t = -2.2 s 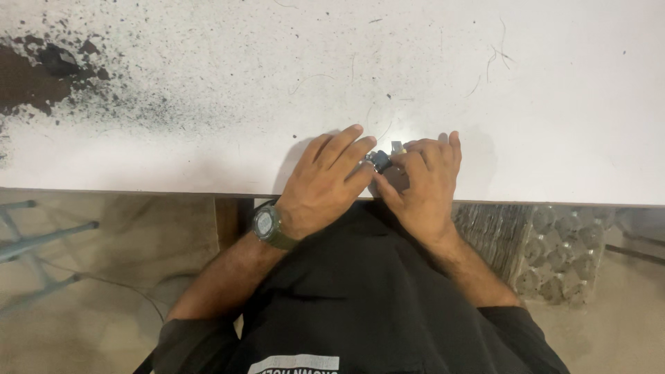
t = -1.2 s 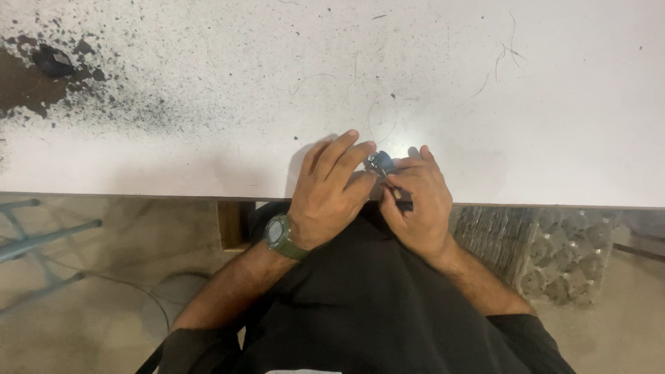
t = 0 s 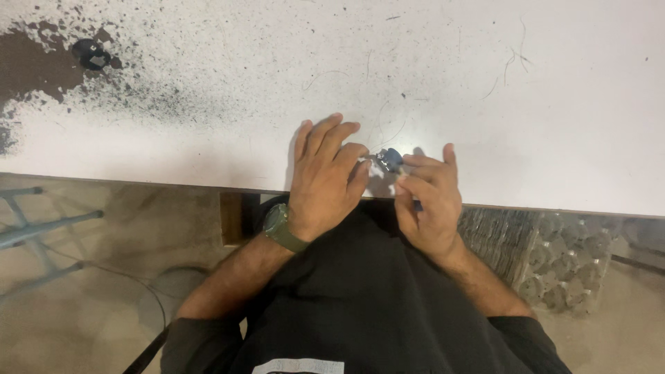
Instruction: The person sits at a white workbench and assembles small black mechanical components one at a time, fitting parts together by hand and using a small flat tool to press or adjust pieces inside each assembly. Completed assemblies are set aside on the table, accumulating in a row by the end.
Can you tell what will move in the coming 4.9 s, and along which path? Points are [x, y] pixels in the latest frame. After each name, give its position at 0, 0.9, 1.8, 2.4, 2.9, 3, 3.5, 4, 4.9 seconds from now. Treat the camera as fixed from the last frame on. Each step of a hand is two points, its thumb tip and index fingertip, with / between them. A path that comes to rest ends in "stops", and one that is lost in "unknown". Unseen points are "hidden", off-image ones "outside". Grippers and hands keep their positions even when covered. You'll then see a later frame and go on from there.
small flat blade with taped handle: [403, 179] [404, 148] [398, 197] [436, 176] [482, 139] [479, 138] [421, 141] [426, 166] [405, 197]
small black plastic bobbin: [389, 160] [417, 164] [384, 170] [414, 154] outside outside outside hidden hidden
small black plastic bobbin: hidden hidden hidden hidden outside [280, 6] [409, 158] [399, 165] [393, 168]
left hand: [365, 166]/[363, 154] [383, 179]/[383, 170] [373, 177]/[367, 173] [376, 168]/[371, 160] outside [295, 6]/[274, 2] [391, 173]/[401, 161] [384, 180]/[384, 172] [383, 180]/[385, 172]
right hand: [400, 181]/[401, 175] [389, 182]/[397, 159] [390, 191]/[397, 186] [427, 166]/[430, 161] [482, 149]/[490, 138] [480, 151]/[480, 142] [403, 181]/[417, 153] [410, 184]/[420, 175] [398, 189]/[405, 187]

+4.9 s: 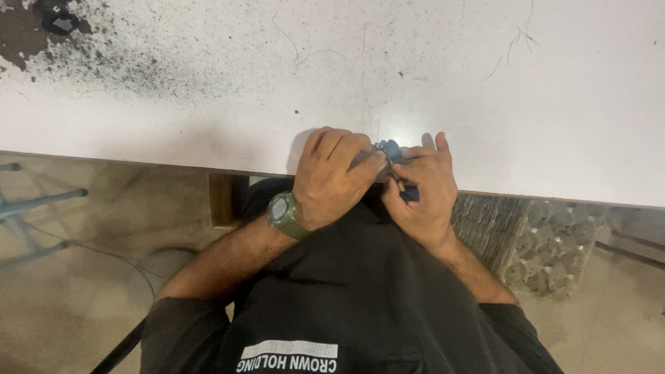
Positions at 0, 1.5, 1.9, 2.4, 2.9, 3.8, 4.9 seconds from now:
small flat blade with taped handle: [398, 182] [415, 129] [411, 133] [406, 135] [409, 130] [395, 185] [491, 119]
small black plastic bobbin: [388, 152] [392, 146] [395, 148] [388, 154] [386, 154] [379, 156] outside
left hand: [376, 164]/[379, 156] [373, 145]/[374, 138] [369, 166]/[374, 154] [369, 155]/[363, 151] [366, 158]/[358, 155] [366, 166]/[357, 162] outside
right hand: [391, 174]/[399, 172] [388, 163]/[402, 140] [389, 166]/[400, 144] [386, 169]/[397, 148] [387, 170]/[400, 145] [389, 177]/[393, 174] [492, 129]/[494, 122]

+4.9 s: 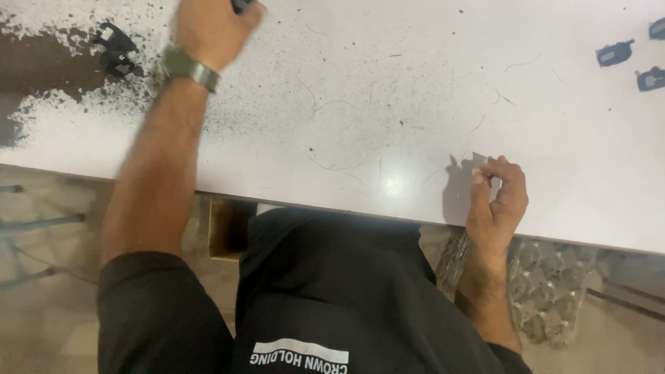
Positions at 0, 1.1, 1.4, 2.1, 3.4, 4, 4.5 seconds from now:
small flat blade with taped handle: [479, 164] [395, 159] [407, 165] [387, 207] [381, 207] [394, 165] [390, 173]
small black plastic bobbin: [242, 5] [373, 174] [376, 177] [377, 183] [374, 185] [376, 184] [373, 188]
left hand: [268, 2]/outside [363, 190]/[371, 174] [368, 196]/[367, 179] [365, 193]/[367, 184] [362, 194]/[363, 186] [368, 186]/[367, 173] [366, 195]/[369, 190]
right hand: [480, 172]/[482, 167] [373, 191]/[386, 166] [381, 199]/[396, 178] [382, 206]/[392, 200] [381, 204]/[383, 204] [376, 199]/[388, 176] [374, 202]/[383, 183]

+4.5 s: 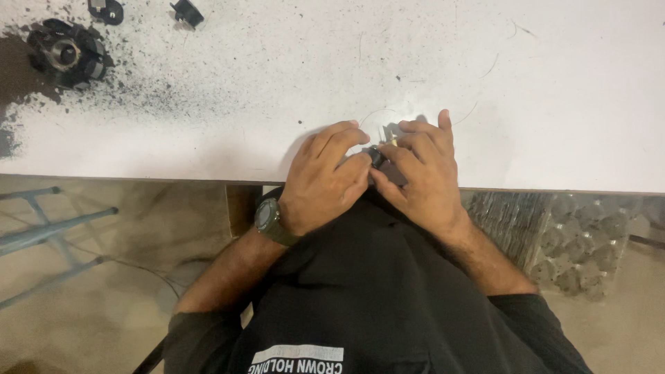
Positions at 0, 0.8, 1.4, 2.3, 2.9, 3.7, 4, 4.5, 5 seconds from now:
small flat blade with taped handle: [390, 137] [390, 188] [562, 105] [357, 183] [394, 160] [430, 144] [445, 137] [450, 128] [399, 139]
small black plastic bobbin: [375, 156] [381, 158] [499, 73] [578, 6] outside outside outside outside hidden
small black plastic bobbin: [187, 12] [187, 12] [187, 12] [187, 12] [187, 12] outside outside [352, 135] [379, 157]
small black plastic bobbin: [106, 10] [106, 10] [106, 10] [106, 10] outside [296, 107] stops
left hand: [363, 166]/[364, 160] [364, 169]/[356, 164] [351, 109]/[345, 109] [168, 149]/[134, 120] [274, 22]/outside outside [306, 9]/outside [345, 150]/[350, 127] [361, 162]/[379, 119]
right hand: [376, 172]/[381, 149] [383, 181]/[389, 176] [544, 111]/[568, 102] [356, 192]/[360, 182] [393, 167]/[397, 158] [429, 152]/[431, 147] [443, 148]/[448, 144] [448, 145]/[468, 131] [376, 174]/[387, 148]

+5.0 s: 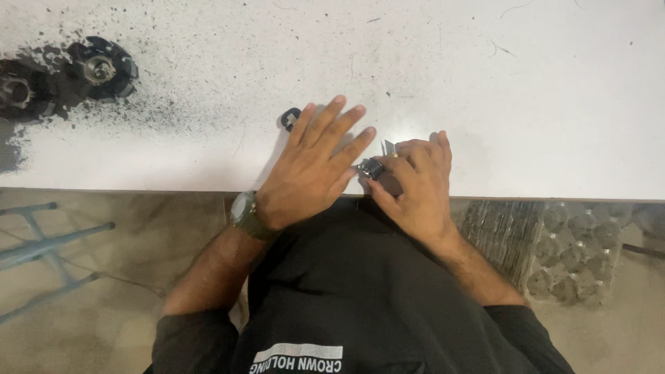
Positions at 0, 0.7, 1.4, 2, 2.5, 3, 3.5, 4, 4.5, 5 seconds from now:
small flat blade with taped handle: [391, 151] [427, 140] [388, 193] [387, 195] [381, 189] [410, 180] [394, 144] [397, 146] [392, 153] [392, 151]
left hand: [354, 173]/[370, 132] [366, 188]/[356, 176] [362, 184]/[361, 176] [365, 178]/[363, 174] [359, 180]/[358, 174] [356, 178]/[357, 155] [360, 167]/[364, 158] [363, 175]/[361, 164] [363, 171]/[360, 165] [356, 177]/[350, 172]
right hand: [369, 185]/[379, 160] [403, 172]/[412, 154] [383, 187]/[387, 182] [379, 189]/[383, 184] [382, 194]/[383, 190] [405, 176]/[402, 171] [375, 179]/[385, 159] [375, 179]/[387, 160] [373, 186]/[382, 166] [376, 186]/[383, 167]

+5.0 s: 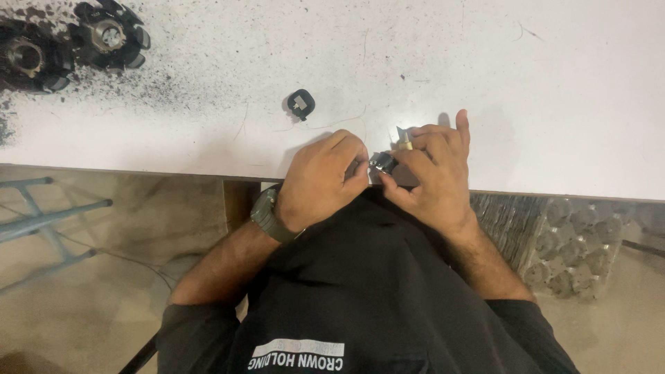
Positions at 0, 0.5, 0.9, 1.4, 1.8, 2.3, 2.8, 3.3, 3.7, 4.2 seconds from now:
small flat blade with taped handle: [403, 139] [399, 193] [400, 192] [535, 128] [427, 142] [386, 130] [394, 129] [389, 170] [386, 172] [386, 176]
small black plastic bobbin: [383, 163] [383, 164] [382, 163] [509, 59] outside hidden hidden hidden hidden hidden
small black plastic bobbin: [300, 103] [300, 103] [300, 103] [303, 103] [334, 125] [367, 150] [374, 147] stops
left hand: [365, 166]/[359, 160] [372, 172]/[363, 166] [372, 174]/[364, 167] [305, 98]/[276, 80] [360, 154]/[364, 131] [357, 161]/[357, 156] [313, 180]/[306, 173] [362, 166]/[358, 154] [359, 164]/[357, 161] [361, 161]/[358, 158]
right hand: [384, 176]/[393, 156] [390, 186]/[400, 181] [392, 183]/[398, 180] [524, 140]/[542, 136] [421, 167]/[417, 154] [371, 167]/[378, 141] [373, 166]/[388, 144] [387, 176]/[394, 162] [382, 170]/[385, 163] [382, 172]/[385, 166]

